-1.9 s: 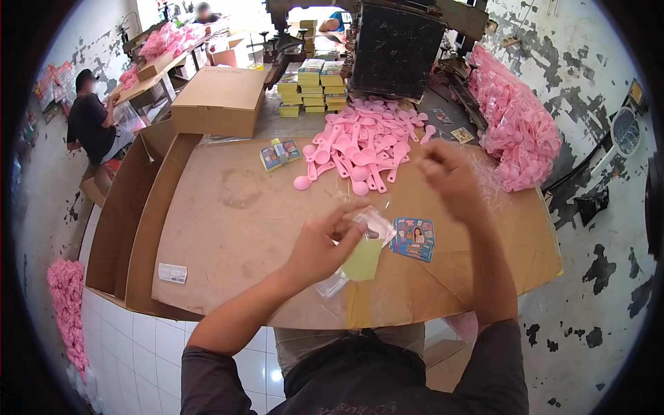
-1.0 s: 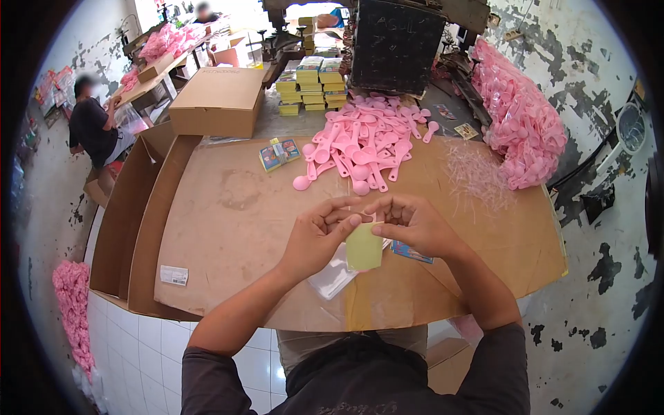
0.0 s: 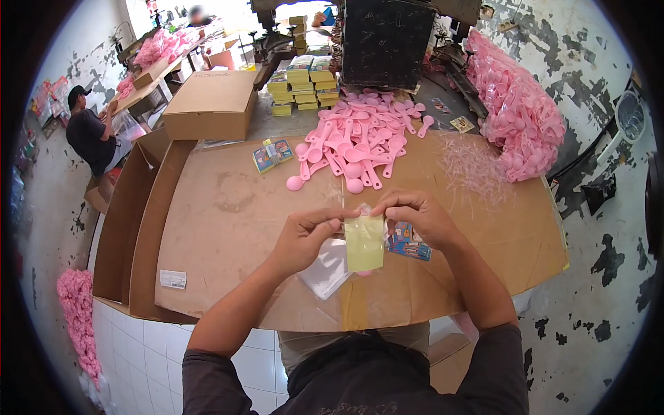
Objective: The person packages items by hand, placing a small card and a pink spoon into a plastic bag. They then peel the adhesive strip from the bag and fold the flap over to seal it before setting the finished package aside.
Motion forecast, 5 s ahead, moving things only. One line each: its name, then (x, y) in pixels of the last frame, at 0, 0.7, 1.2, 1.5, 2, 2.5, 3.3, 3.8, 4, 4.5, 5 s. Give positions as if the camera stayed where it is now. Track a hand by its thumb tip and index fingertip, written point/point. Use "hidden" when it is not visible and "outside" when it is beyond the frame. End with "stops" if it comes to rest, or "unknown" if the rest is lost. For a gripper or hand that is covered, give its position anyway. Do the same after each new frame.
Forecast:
clear bag with card and pink spoon: (364, 243) (364, 242) (362, 238) (363, 233) (359, 247) (359, 252) (364, 256) (356, 257) (356, 246) (360, 239) (364, 243)
left hand: (341, 222)/(355, 214) (350, 224)/(358, 211) (346, 223)/(353, 203) (348, 223)/(354, 199) (347, 218)/(357, 211) (359, 235)/(363, 210) (358, 229)/(364, 216) (338, 209)/(349, 218) (333, 205)/(344, 210) (344, 216)/(352, 207) (341, 218)/(353, 212)
right hand: (384, 216)/(376, 213) (377, 225)/(373, 216) (379, 237)/(371, 219) (379, 231)/(372, 215) (374, 222)/(375, 207) (379, 210)/(382, 190) (387, 202)/(387, 204) (385, 202)/(376, 191) (364, 233)/(359, 217) (376, 219)/(370, 211) (383, 216)/(377, 217)

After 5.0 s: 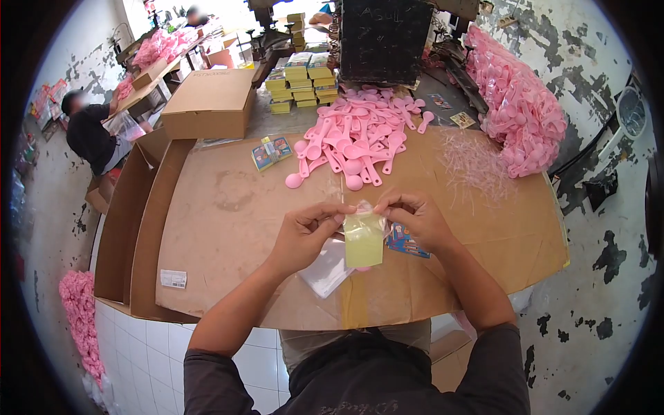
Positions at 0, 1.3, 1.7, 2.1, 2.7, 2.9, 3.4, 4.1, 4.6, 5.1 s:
clear bag with card and pink spoon: (363, 241) (364, 243) (363, 238) (357, 227) hidden hidden hidden hidden hidden hidden
blue picture card with yellow back: (407, 242) (407, 242) (407, 242) (407, 242) (407, 242) (403, 236) (408, 213) (373, 218) (336, 251) (321, 237)
left hand: (339, 216)/(351, 209) (349, 224)/(357, 211) (346, 221)/(355, 208) (343, 222)/(344, 199) (317, 199)/(312, 183) (350, 231)/(341, 216) (340, 215)/(337, 209) (352, 228)/(350, 202) (353, 231)/(354, 206) (340, 211)/(343, 197)
right hand: (383, 213)/(376, 214) (380, 221)/(373, 217) (376, 235)/(370, 213) (381, 221)/(371, 192) (422, 228)/(420, 209) (419, 232)/(417, 215) (421, 209)/(415, 200) (395, 215)/(383, 201) (371, 211)/(362, 211) (386, 171)/(378, 157)

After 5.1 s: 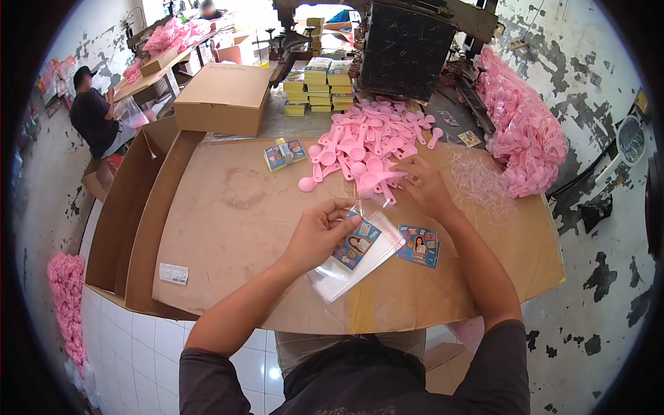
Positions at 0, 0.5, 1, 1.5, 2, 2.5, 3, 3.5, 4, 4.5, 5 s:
clear plastic bag: (351, 249) (355, 257) (359, 257) (379, 243) (368, 266) (369, 270) (368, 255) (374, 244) (376, 244) (378, 244) (373, 230)
blue picture card with yellow back: (356, 242) (361, 256) (366, 261) (369, 268) (374, 278) (373, 276) (373, 260) (380, 244) (387, 240) (393, 242) (387, 230)
pink plastic spoon: (380, 178) (389, 218) (358, 251) (391, 249) hidden hidden hidden hidden (375, 274) (378, 272) (373, 257)
left hand: (358, 218)/(360, 205) (366, 229)/(366, 217) (368, 231)/(374, 221) (365, 245)/(376, 210) (369, 235)/(376, 208) (370, 244)/(377, 218) (363, 224)/(366, 199) (364, 223)/(366, 204) (360, 219)/(367, 211) (361, 222)/(369, 214) (360, 214)/(366, 201)
right hand: (400, 183)/(394, 169) (408, 215)/(398, 202) (402, 228)/(370, 197) (393, 228)/(401, 222) (387, 213)/(391, 204) (408, 193)/(412, 187) (492, 182)/(493, 161) (387, 230)/(379, 217) (395, 220)/(389, 215) (398, 224)/(392, 221) (392, 235)/(384, 216)

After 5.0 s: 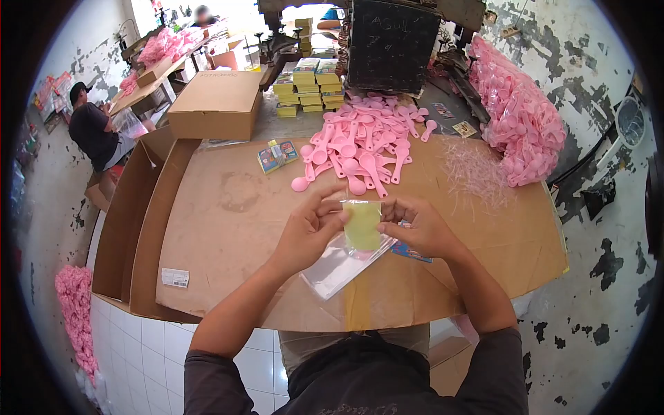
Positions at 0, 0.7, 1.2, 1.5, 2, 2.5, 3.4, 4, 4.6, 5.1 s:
clear plastic bag: (362, 226) (143, 191) hidden hidden hidden hidden hidden hidden hidden hidden
clear plastic bag: hidden (347, 254) (353, 250) (352, 249) (339, 243) (346, 256) (347, 249) (343, 243) (346, 263) (352, 232)
blue picture card with yellow back: (411, 251) (411, 251) (411, 233) (418, 231) (387, 241) (397, 203) (342, 244) (335, 236) (327, 275) (330, 276)
pink plastic spoon: (372, 171) (372, 171) (372, 171) (372, 171) (372, 171) (372, 171) (371, 171) (387, 203) (348, 259) hidden
left hand: (346, 210)/(353, 198) (310, 192)/(308, 181) (349, 231)/(343, 220) (344, 224)/(344, 216) (335, 212)/(336, 207) (354, 226)/(352, 206) (358, 233)/(356, 204) (355, 225)/(357, 206) (356, 243)/(371, 228) (358, 239)/(367, 206)
right hand: (383, 230)/(374, 211) (428, 232)/(425, 215) (424, 233)/(421, 215) (426, 223)/(424, 211) (393, 241)/(386, 231) (407, 207)/(402, 190) (378, 187)/(384, 184) (402, 200)/(395, 193) (380, 230)/(365, 215) (378, 218)/(377, 211)

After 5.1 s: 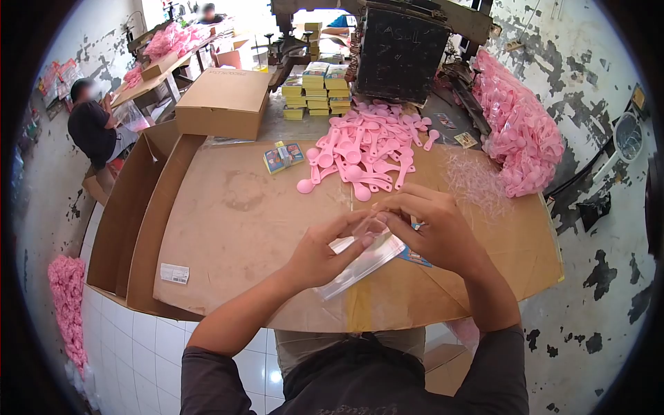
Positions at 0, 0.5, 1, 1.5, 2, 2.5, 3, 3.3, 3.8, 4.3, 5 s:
clear plastic bag: (363, 232) (361, 266) (360, 255) (364, 250) (367, 252) (369, 245) (374, 246) (374, 246) (373, 248) (365, 226) hidden
blue picture card with yellow back: (360, 269) (362, 270) (360, 256) (364, 251) (367, 253) (369, 245) (374, 247) (374, 246) (373, 248) (365, 226) hidden
pink plastic spoon: hidden hidden hidden hidden (361, 277) (368, 275) (374, 273) (374, 274) (373, 276) (370, 260) hidden
blue picture card with yellow back: (415, 256) (415, 256) (415, 256) (415, 256) (415, 256) (415, 256) (415, 256) (415, 256) (415, 256) (415, 256) (415, 242)
left hand: (366, 241)/(376, 210) (363, 243)/(364, 212) (357, 228)/(362, 200) (357, 221)/(366, 215) (360, 225)/(367, 216) (359, 224)/(364, 215) (355, 231)/(367, 223) (357, 224)/(369, 219) (360, 232)/(368, 223) (354, 223)/(356, 209) (352, 234)/(347, 219)
right hand: (388, 221)/(387, 214) (370, 223)/(370, 208) (484, 173)/(479, 169) (442, 203)/(431, 191) (453, 189)/(455, 171) (385, 226)/(379, 218) (392, 223)/(385, 220) (393, 227)/(387, 222) (392, 225)/(385, 218) (392, 224)/(384, 210) (422, 241)/(422, 226)

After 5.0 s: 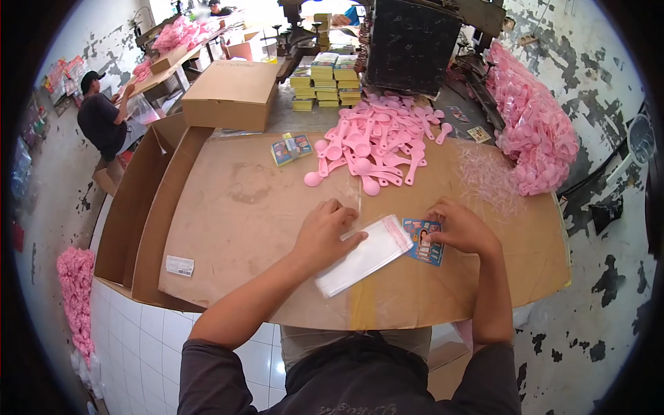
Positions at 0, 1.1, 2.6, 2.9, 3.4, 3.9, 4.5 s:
blue picture card with yellow back: (423, 240) (405, 221) (398, 226) (391, 232) (363, 232) (353, 243) (362, 253)
pink plastic spoon: hidden (398, 159) (398, 159) (398, 159) (398, 159) (401, 162) (386, 201)
left hand: (359, 230)/(354, 214) (369, 226)/(364, 201) (369, 229)/(371, 204) (373, 240)/(375, 210) (364, 226)/(363, 201) (360, 218)/(363, 203) (368, 226)/(373, 218)
right hand: (431, 239)/(432, 223) (415, 215)/(408, 203) (412, 217)/(410, 212) (400, 222)/(398, 211) (388, 232)/(384, 219) (420, 184)/(407, 173) (394, 194)/(399, 163)

